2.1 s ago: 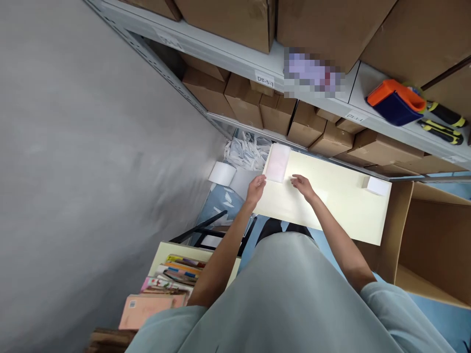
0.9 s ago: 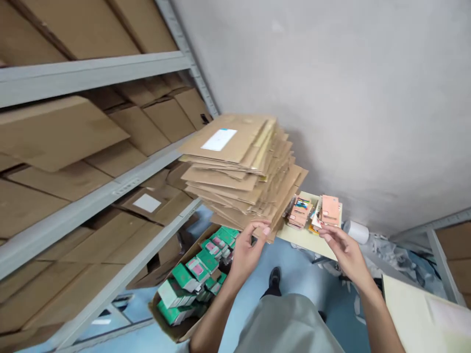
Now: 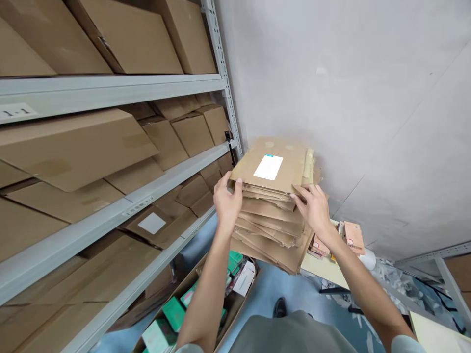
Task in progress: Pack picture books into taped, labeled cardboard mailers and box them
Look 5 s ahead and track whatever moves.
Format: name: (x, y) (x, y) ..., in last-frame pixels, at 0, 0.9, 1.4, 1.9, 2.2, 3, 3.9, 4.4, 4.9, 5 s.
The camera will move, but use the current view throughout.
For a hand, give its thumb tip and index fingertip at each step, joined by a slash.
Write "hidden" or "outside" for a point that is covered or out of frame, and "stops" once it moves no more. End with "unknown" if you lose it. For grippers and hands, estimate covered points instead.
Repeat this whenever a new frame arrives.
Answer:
small cardboard mailer with white label: (270, 166) (413, 215) outside outside outside outside outside outside outside outside
left hand: (239, 181)/(232, 172) (385, 220)/(372, 215) outside outside outside outside outside outside outside outside
right hand: (293, 195)/(291, 187) (412, 290)/(414, 273) outside outside outside outside outside outside outside outside

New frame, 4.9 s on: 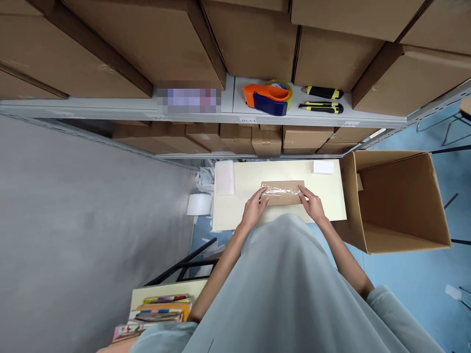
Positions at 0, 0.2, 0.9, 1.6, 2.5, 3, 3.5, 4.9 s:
orange and blue tape dispenser: (267, 97) (267, 97) (267, 97) (267, 97) (268, 101) (279, 183) (279, 209) (286, 200)
left hand: (268, 197)/(267, 188) (266, 197)/(266, 188) (265, 195)/(264, 187) (265, 186)/(265, 178) (263, 129)/(263, 116) (249, 192)/(248, 179) (254, 208)/(258, 203) (241, 198)/(242, 200)
right hand: (300, 194)/(296, 186) (298, 195)/(295, 186) (298, 195)/(296, 185) (294, 183)/(292, 174) (266, 114)/(274, 101) (279, 196)/(281, 177) (281, 224)/(285, 209) (287, 210)/(299, 205)

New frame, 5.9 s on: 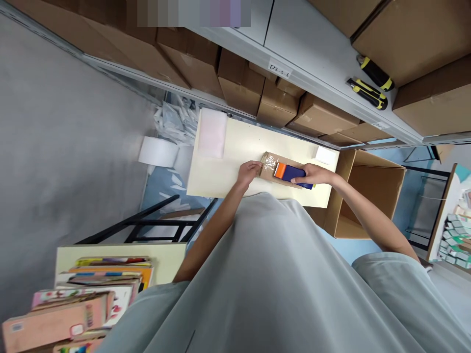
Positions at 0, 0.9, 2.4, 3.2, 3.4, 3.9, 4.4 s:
small cardboard mailer with white label: (280, 167) (282, 170) (287, 170) (286, 171) (287, 171) (288, 172) (316, 178)
orange and blue tape dispenser: (292, 175) (300, 180) (332, 180) (328, 181) (326, 182) (322, 181) (338, 112)
left hand: (265, 164)/(262, 166) (272, 181)/(280, 155) (267, 169)/(274, 150) (268, 171)/(275, 150) (269, 170)/(275, 150) (275, 177)/(278, 152) (320, 150)/(351, 117)
right hand: (289, 187)/(300, 182) (294, 191)/(303, 186) (332, 189)/(332, 187) (327, 189)/(329, 188) (319, 188)/(326, 189) (316, 187)/(317, 184) (336, 128)/(335, 118)

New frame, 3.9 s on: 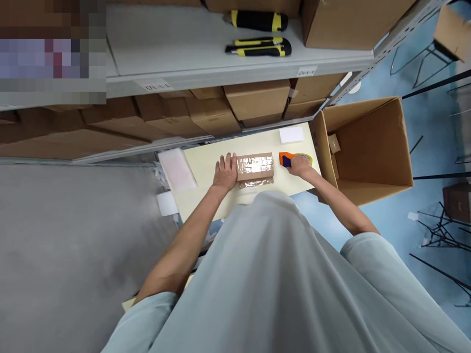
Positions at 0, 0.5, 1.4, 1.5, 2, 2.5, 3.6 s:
small cardboard mailer with white label: (255, 169) (235, 171) (250, 165) (250, 164) (250, 168) (251, 168) (248, 165)
orange and blue tape dispenser: (294, 161) (224, 86) (163, 33) stops
left hand: (244, 180)/(234, 155) (231, 138)/(209, 86) (243, 172)/(236, 151) (256, 181)/(253, 162) (265, 185)/(263, 169) (254, 180)/(241, 167) (229, 164)/(226, 158)
right hand: (288, 170)/(290, 166) (226, 106)/(229, 93) (260, 149)/(255, 134) (264, 168)/(262, 154) (271, 164)/(272, 158) (268, 160)/(270, 153) (264, 157)/(265, 156)

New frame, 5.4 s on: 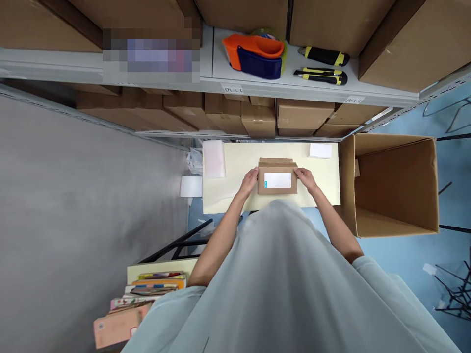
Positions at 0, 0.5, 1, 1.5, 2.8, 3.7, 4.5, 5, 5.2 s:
pale pink wrapped book: (214, 159) (214, 159) (214, 159) (214, 159) (214, 159) (212, 160) (221, 171) (275, 159) (270, 159)
left hand: (257, 167)/(262, 170) (252, 175)/(258, 177) (259, 180)/(258, 186) (263, 195)/(258, 175) (248, 178)/(248, 170) (212, 168)/(209, 161) (207, 175)/(215, 173) (271, 176)/(269, 171) (279, 174)/(277, 173)
right hand: (294, 166)/(294, 172) (305, 175)/(299, 180) (298, 179)/(299, 181) (291, 190)/(296, 174) (305, 180)/(304, 175) (218, 168)/(222, 162) (224, 175)/(232, 174) (283, 174)/(282, 172) (281, 178)/(276, 175)

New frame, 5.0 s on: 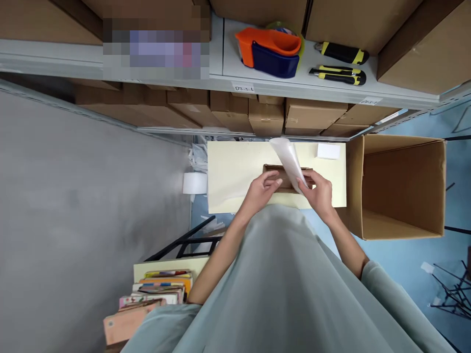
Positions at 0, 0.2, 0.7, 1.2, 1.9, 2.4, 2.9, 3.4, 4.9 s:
pale pink wrapped book: (288, 163) (283, 163) (297, 170) (285, 173) (277, 179) (285, 179) (285, 179) hidden hidden
left hand: (284, 181)/(280, 175) (294, 180)/(290, 177) (294, 180)/(289, 177) (281, 178)/(279, 180) (257, 183)/(255, 180) (266, 186)/(266, 183) (276, 189)/(277, 180) (270, 179)/(271, 173) (272, 182)/(272, 178)
right hand: (296, 179)/(295, 176) (293, 183)/(288, 179) (304, 177)/(307, 160) (301, 174)/(292, 169) (292, 178)/(285, 176) (309, 174)/(305, 168) (303, 174)/(299, 163) (304, 178)/(302, 176) (306, 181)/(305, 180)

